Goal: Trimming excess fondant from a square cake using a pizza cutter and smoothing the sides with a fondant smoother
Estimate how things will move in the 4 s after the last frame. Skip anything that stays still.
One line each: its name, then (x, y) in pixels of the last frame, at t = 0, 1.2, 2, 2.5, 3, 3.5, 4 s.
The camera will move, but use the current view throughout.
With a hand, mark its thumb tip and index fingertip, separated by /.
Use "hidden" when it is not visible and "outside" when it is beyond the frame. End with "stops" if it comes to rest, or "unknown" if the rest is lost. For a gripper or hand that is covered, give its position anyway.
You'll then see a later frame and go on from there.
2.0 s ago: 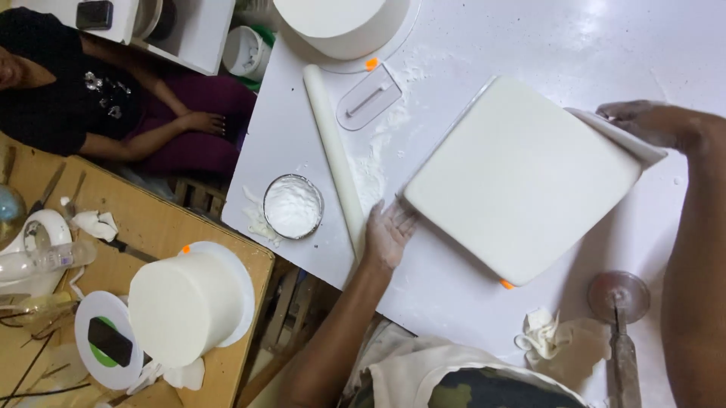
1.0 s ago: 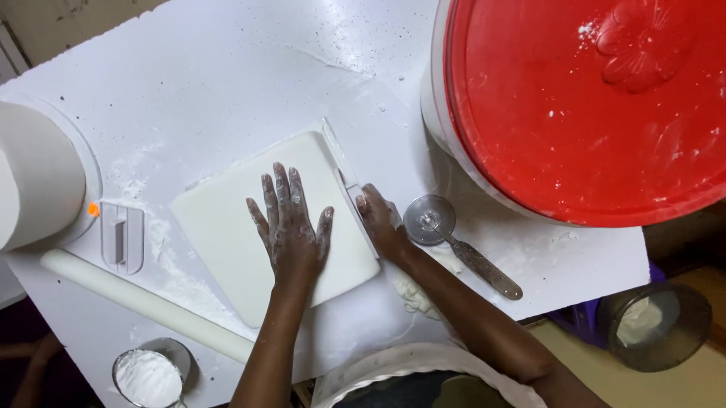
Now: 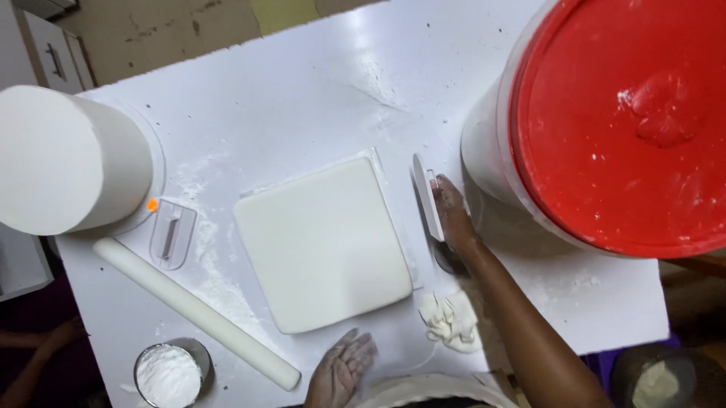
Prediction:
white fondant smoother: (428, 197) (402, 220) (382, 172) (440, 232) (466, 208) (450, 235) (397, 225)
white fondant smoother: (171, 233) (171, 233) (171, 233) (171, 233) (171, 233) (195, 214) (323, 206)
left hand: (340, 344)/(355, 332) (371, 187)/(354, 147) (386, 192)/(354, 150) (340, 253)/(336, 259) (207, 325)/(165, 298) (193, 223)/(179, 213) (344, 229)/(325, 184)
right hand: (435, 184)/(437, 175) (403, 209)/(402, 204) (372, 150)/(370, 154) (445, 216)/(429, 218) (438, 221)/(429, 208) (433, 223)/(425, 220) (401, 202)/(405, 195)

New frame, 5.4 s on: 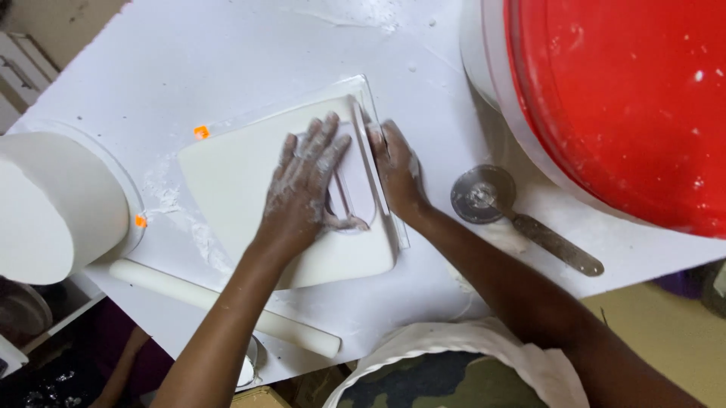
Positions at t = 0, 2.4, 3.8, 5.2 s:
square white fondant cake on board: (293, 190) (305, 182) (297, 201) (297, 201)
white fondant smoother: (373, 164) (320, 79) (360, 157) (383, 189)
white fondant smoother: (348, 179) (296, 222) (313, 185) (360, 216)
left hand: (367, 237)/(348, 134) (261, 282)/(296, 254) (358, 218)/(288, 144) (398, 260)/(347, 176)
right hand: (379, 137)/(385, 124) (298, 67)/(298, 70) (359, 110)/(358, 126) (374, 146)/(383, 136)

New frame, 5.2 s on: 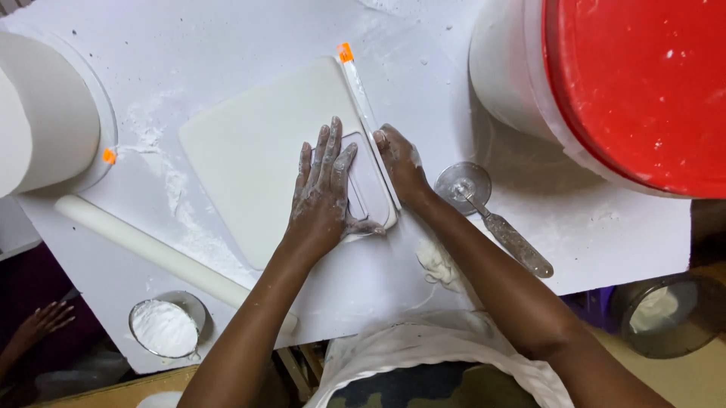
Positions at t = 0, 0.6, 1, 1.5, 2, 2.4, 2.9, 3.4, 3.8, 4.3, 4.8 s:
white fondant smoother: (382, 168) (355, 105) (374, 164) (319, 217) (175, 381) (142, 304) (117, 245) (141, 248) stops
white fondant smoother: (363, 181) (327, 116) (324, 137) (270, 288) (184, 382) (150, 297) (134, 252) (147, 277) stops
metal pizza cutter: (490, 218) (490, 218) (490, 218) (490, 218) (490, 218) (490, 218) (483, 210) (487, 239) (431, 248) (413, 243) (365, 261)
left hand: (387, 232)/(355, 143) (354, 162)/(319, 73) (365, 186)/(321, 84) (305, 287)/(290, 257) (223, 349)/(221, 307) (180, 260)/(191, 252) (161, 226)/(178, 213) (274, 272)/(255, 257) (296, 257)/(250, 248) (301, 260)/(254, 257) (303, 261)/(253, 260)
right hand: (380, 127)/(385, 125) (358, 64)/(356, 75) (379, 128)/(389, 114) (347, 176)/(368, 178) (218, 304)/(240, 264) (342, 262)/(336, 254) (497, 225)/(501, 189) (489, 248)/(481, 218) (451, 247)/(430, 226) (429, 242)/(413, 221) (385, 260)/(367, 238)

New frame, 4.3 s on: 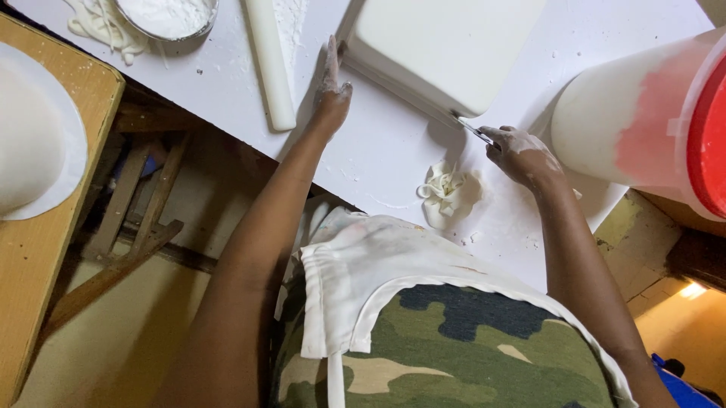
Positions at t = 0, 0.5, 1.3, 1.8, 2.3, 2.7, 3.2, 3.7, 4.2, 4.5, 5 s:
square white fondant cake on board: (442, 48) (442, 48) (442, 48) (442, 48) (442, 48) (442, 48) (442, 48) (442, 48) (461, 11) (459, 23) (456, 35)
metal pizza cutter: (483, 135) (446, 116) (377, 77) (362, 100) (444, 176) (487, 197) (468, 174) (463, 177) (447, 176) (420, 172) (424, 155)
thin white fondant strip: hidden hidden hidden (388, 95) (405, 125) (368, 176) (183, 38) outside hidden hidden hidden
left hand: (348, 87)/(330, 35) (349, 89)/(328, 36) (343, 88)/(314, 36) (349, 94)/(340, 64) (392, 163)/(392, 154) (358, 152)/(358, 154) outside outside (342, 51)/(343, 36) (366, 112)/(360, 97) (373, 110)/(371, 93)
right hand: (489, 146)/(479, 129) (455, 130)/(444, 109) (393, 92)/(377, 74) (370, 119)/(364, 96) (440, 193)/(442, 175) (474, 198)/(473, 191) (460, 184)/(455, 173) (455, 189)/(452, 176) (439, 190)/(437, 180) (419, 188)/(421, 171) (428, 177)/(428, 155)

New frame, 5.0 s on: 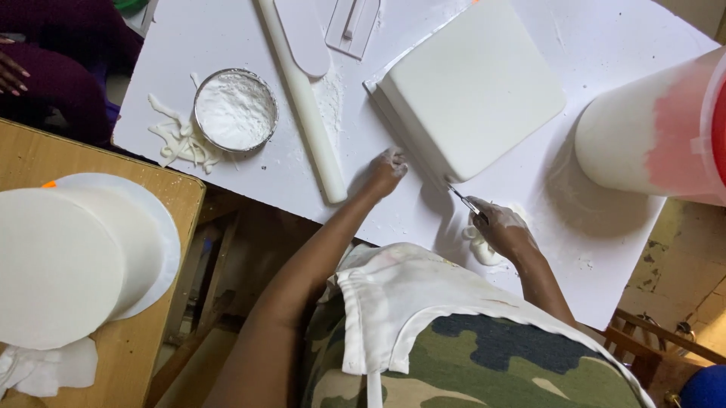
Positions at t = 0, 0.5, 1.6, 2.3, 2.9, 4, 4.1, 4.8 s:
square white fondant cake on board: (471, 94) (474, 91) (474, 91) (474, 91) (474, 91) (487, 104) (488, 103) (495, 101)
metal pizza cutter: (466, 202) (448, 187) (410, 173) (503, 217) (508, 209) (475, 236) (476, 227) (454, 202)
thin white fondant strip: hidden hidden (403, 158) (377, 204) (171, 121) hidden hidden hidden
left hand: (409, 169)/(403, 154) (374, 113)/(367, 82) (398, 163)/(391, 145) (377, 217)/(373, 213) (196, 115)/(189, 119) (415, 190)/(416, 175) stops
right hand: (474, 221)/(468, 200) (447, 205)/(448, 190) (417, 190)/(418, 175) (499, 227)/(494, 215) (505, 222)/(496, 230) (477, 251)/(477, 236) (476, 247)/(476, 232) (454, 220)/(456, 208)

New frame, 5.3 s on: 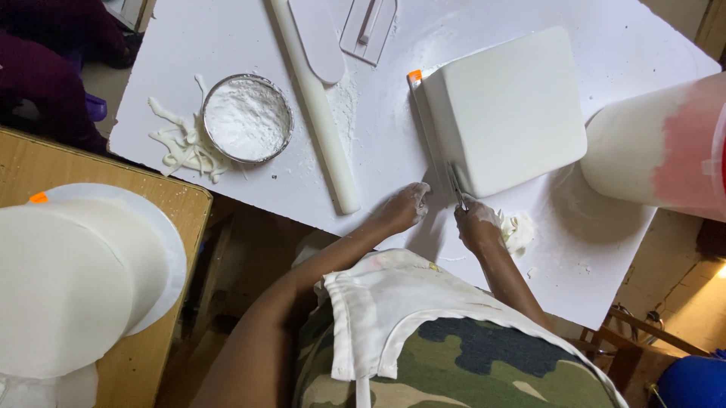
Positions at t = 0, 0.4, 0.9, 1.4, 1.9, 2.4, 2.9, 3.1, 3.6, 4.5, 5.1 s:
square white fondant cake on board: (503, 113) (503, 113) (503, 113) (503, 113) (503, 113) (503, 113) (503, 113) (503, 113) (509, 111) (515, 104) (511, 101)
metal pizza cutter: (459, 193) (457, 173) (450, 140) (446, 198) (515, 242) (508, 228) (501, 235) (493, 245) (490, 239) (479, 210) (493, 208)
thin white fondant strip: hidden hidden hidden (414, 162) (404, 209) (207, 146) hidden hidden hidden hidden hidden
left hand: (427, 208)/(427, 188) (420, 212)/(424, 189) (416, 214)/(422, 194) (423, 180)/(416, 155) (409, 212)/(403, 209) (222, 152)/(220, 148) (385, 100)/(378, 63) (399, 96)/(410, 58) (402, 112)/(410, 84) (459, 220)/(456, 202) (458, 215)/(456, 185)
right hand: (456, 210)/(460, 201) (451, 186)/(458, 175) (438, 143)/(453, 149) (449, 218)/(446, 200) (511, 254)/(504, 256) (503, 244)/(503, 255) (505, 254)/(502, 242) (499, 260)/(493, 241) (496, 255)/(488, 236) (486, 231)/(483, 214) (499, 222)/(496, 207)

